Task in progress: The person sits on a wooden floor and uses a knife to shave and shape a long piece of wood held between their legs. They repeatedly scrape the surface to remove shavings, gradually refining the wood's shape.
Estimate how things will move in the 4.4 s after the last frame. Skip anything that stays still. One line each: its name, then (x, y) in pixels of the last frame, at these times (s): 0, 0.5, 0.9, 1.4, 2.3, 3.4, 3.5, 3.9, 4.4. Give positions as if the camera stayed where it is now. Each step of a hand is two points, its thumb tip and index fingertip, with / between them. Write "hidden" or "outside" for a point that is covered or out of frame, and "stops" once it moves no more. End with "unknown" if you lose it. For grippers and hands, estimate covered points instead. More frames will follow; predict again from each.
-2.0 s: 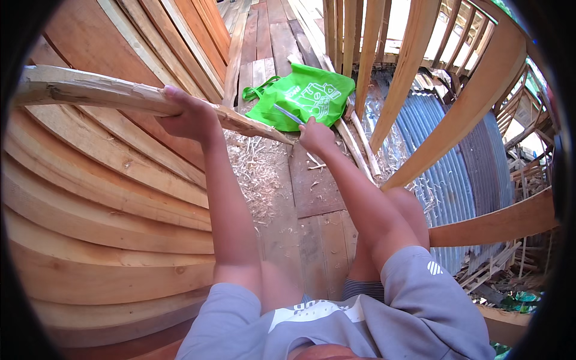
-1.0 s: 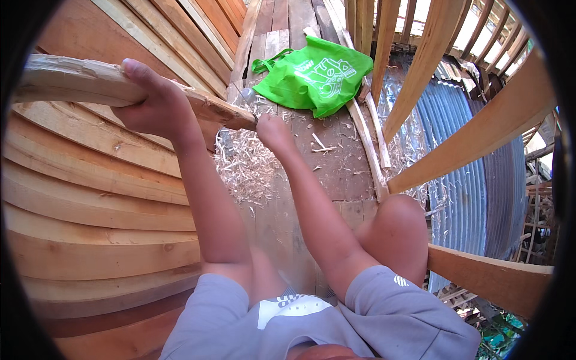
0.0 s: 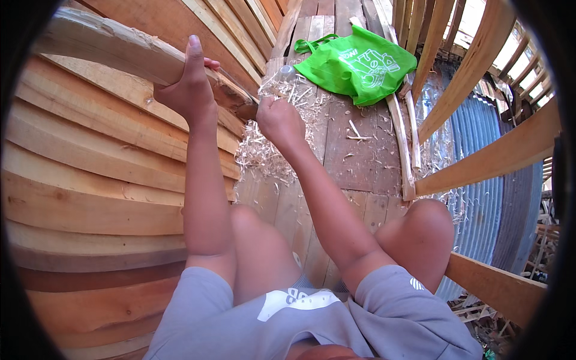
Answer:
long carved wooden stick: (167, 65) (173, 62) (165, 76) (175, 70) (176, 76) (168, 65) (165, 68) (161, 77) (163, 72)
knife: (253, 98) (272, 113) (256, 107) (276, 118) (274, 119) (279, 107) (276, 114) (275, 127) (276, 126)
left hand: (195, 38)/(180, 44) (201, 43)/(184, 46) (193, 55)/(178, 57) (197, 46)/(184, 51) (203, 59)/(191, 63) (193, 55)/(174, 55) (188, 56)/(172, 57) (181, 58)/(163, 63) (185, 52)/(173, 58)
right hand: (274, 103)/(275, 119) (282, 109)/(283, 120) (272, 111)/(272, 119) (286, 116)/(286, 130) (289, 116)/(291, 131) (288, 110)/(286, 134) (283, 117)/(285, 141) (277, 138)/(279, 156) (273, 137)/(274, 153)

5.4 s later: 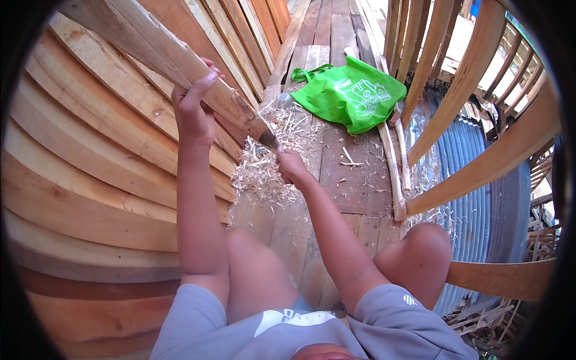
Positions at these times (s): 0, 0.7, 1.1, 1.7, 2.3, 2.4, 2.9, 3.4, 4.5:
long carved wooden stick: (184, 67) (173, 78) (144, 102) (161, 87) (175, 84) (170, 83) (152, 98) (145, 112) hidden
knife: (276, 144) (265, 128) (254, 132) (262, 135) (282, 164) (274, 149) (259, 143) (252, 142) (265, 149)
left hand: (208, 71)/(204, 62) (208, 81)/(199, 73) (179, 93)/(173, 91) (205, 87)/(202, 87) (212, 88)/(207, 80) (206, 91)/(201, 82) (180, 95)/(172, 89) (176, 115)/(170, 104) unknown
right hand: (280, 148)/(275, 161) (277, 130)/(273, 146) (268, 137)/(266, 151) (274, 142)/(274, 151) (288, 177)/(286, 180) (280, 164)/(278, 171) (269, 148)/(267, 159) (261, 145)/(261, 158) (277, 148)/(275, 160)

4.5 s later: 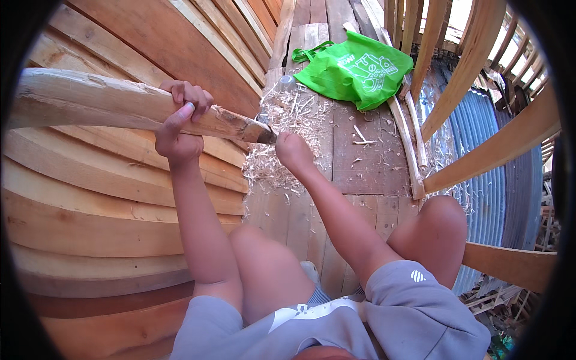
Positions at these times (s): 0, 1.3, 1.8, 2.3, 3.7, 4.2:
long carved wooden stick: hidden (150, 116) (153, 121) (158, 123) (186, 89) (161, 93)
knife: (274, 133) (272, 135) (277, 139) (282, 142) (291, 122) (274, 127)
right hand: (285, 132)/(285, 144) (284, 129)/(286, 141) (337, 129)/(336, 140) (294, 139)/(294, 152) (310, 125)/(313, 139) (285, 142)/(286, 147)

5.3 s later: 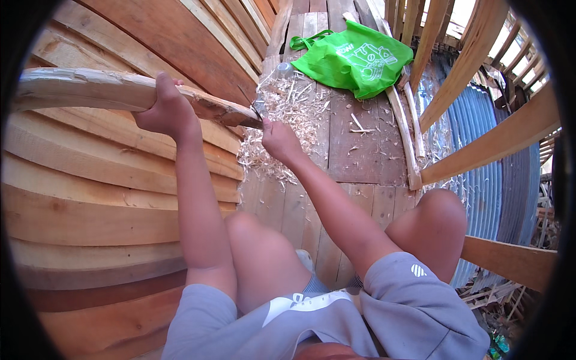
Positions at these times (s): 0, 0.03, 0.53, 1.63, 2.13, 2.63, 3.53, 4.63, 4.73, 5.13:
knife: (255, 109) (254, 108) (264, 113) (265, 122) (266, 121) (302, 97) (277, 130) (324, 107) (341, 112) (297, 95)
left hand: (165, 75)/(144, 80) (164, 75)/(143, 80) (170, 70)/(152, 74) (172, 67)/(158, 73) (171, 72)/(161, 75) (163, 78)/(157, 81) (165, 74)/(153, 75) stops
right hand: (262, 117)/(265, 132) (261, 116)/(264, 133) (264, 122)/(265, 134) (271, 124)/(277, 132) (274, 125)/(281, 128) (308, 100)/(313, 102) (284, 135)/(285, 147) (333, 103)/(321, 116) (355, 103)/(336, 112) (293, 106)/(293, 120)

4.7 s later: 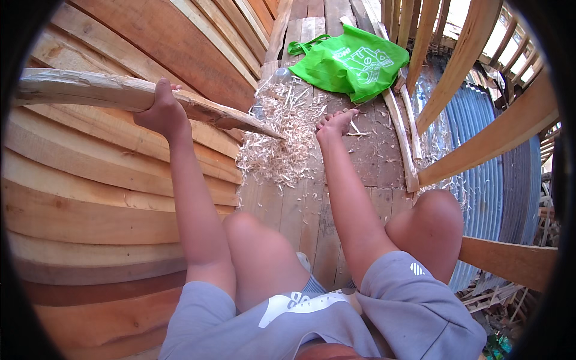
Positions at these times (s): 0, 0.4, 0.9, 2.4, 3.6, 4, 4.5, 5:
long carved wooden stick: (144, 95) (148, 91) (150, 90) (142, 112) (148, 92) (159, 108) (157, 113) (157, 108)
knife: (340, 114) (296, 98) (276, 130) (255, 119) (275, 137) (273, 138) (274, 139) (267, 130)
left hand: (165, 78)/(151, 78) (165, 77)/(154, 78) (172, 71)/(158, 71) (159, 87)/(144, 95) (166, 76)/(155, 85) (149, 92)/(144, 100) (148, 97)/(138, 101) (150, 94)/(143, 92)
right hand: (353, 105)/(335, 114) (292, 109)/(292, 123) (283, 140)/(280, 149) (267, 129)/(266, 144) (280, 143)/(283, 153) (276, 144)/(280, 154) (281, 139)/(287, 151) (279, 139)/(285, 148)

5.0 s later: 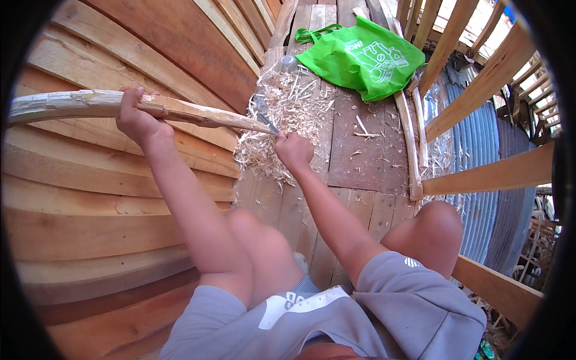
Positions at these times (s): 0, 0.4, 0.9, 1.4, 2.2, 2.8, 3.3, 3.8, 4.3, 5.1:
long carved wooden stick: (148, 105) (128, 107) (140, 93) (140, 92) (135, 99) (128, 106) (125, 113) (124, 111) (127, 106) (129, 105)
knife: (269, 124) (272, 124) (270, 117) (270, 119) (271, 121) (266, 121) (260, 125) (268, 123) (273, 129) (288, 114)
left hand: (140, 89)/(132, 85) (146, 96)/(137, 83) (162, 86)/(153, 69) (162, 84)/(153, 67) (154, 83)/(145, 86) (149, 93)/(144, 97) (144, 98)/(142, 102) (143, 96)/(141, 107) (144, 92)/(140, 96) (145, 93)/(139, 93)
right hand: (282, 135)/(288, 144) (280, 137)/(279, 147) (275, 129)/(275, 147) (278, 120)/(284, 139) (275, 136)/(271, 145) (274, 133)/(276, 145) (269, 127)/(274, 143) (274, 133)/(275, 146) (276, 134)/(281, 149) (283, 124)/(281, 139)

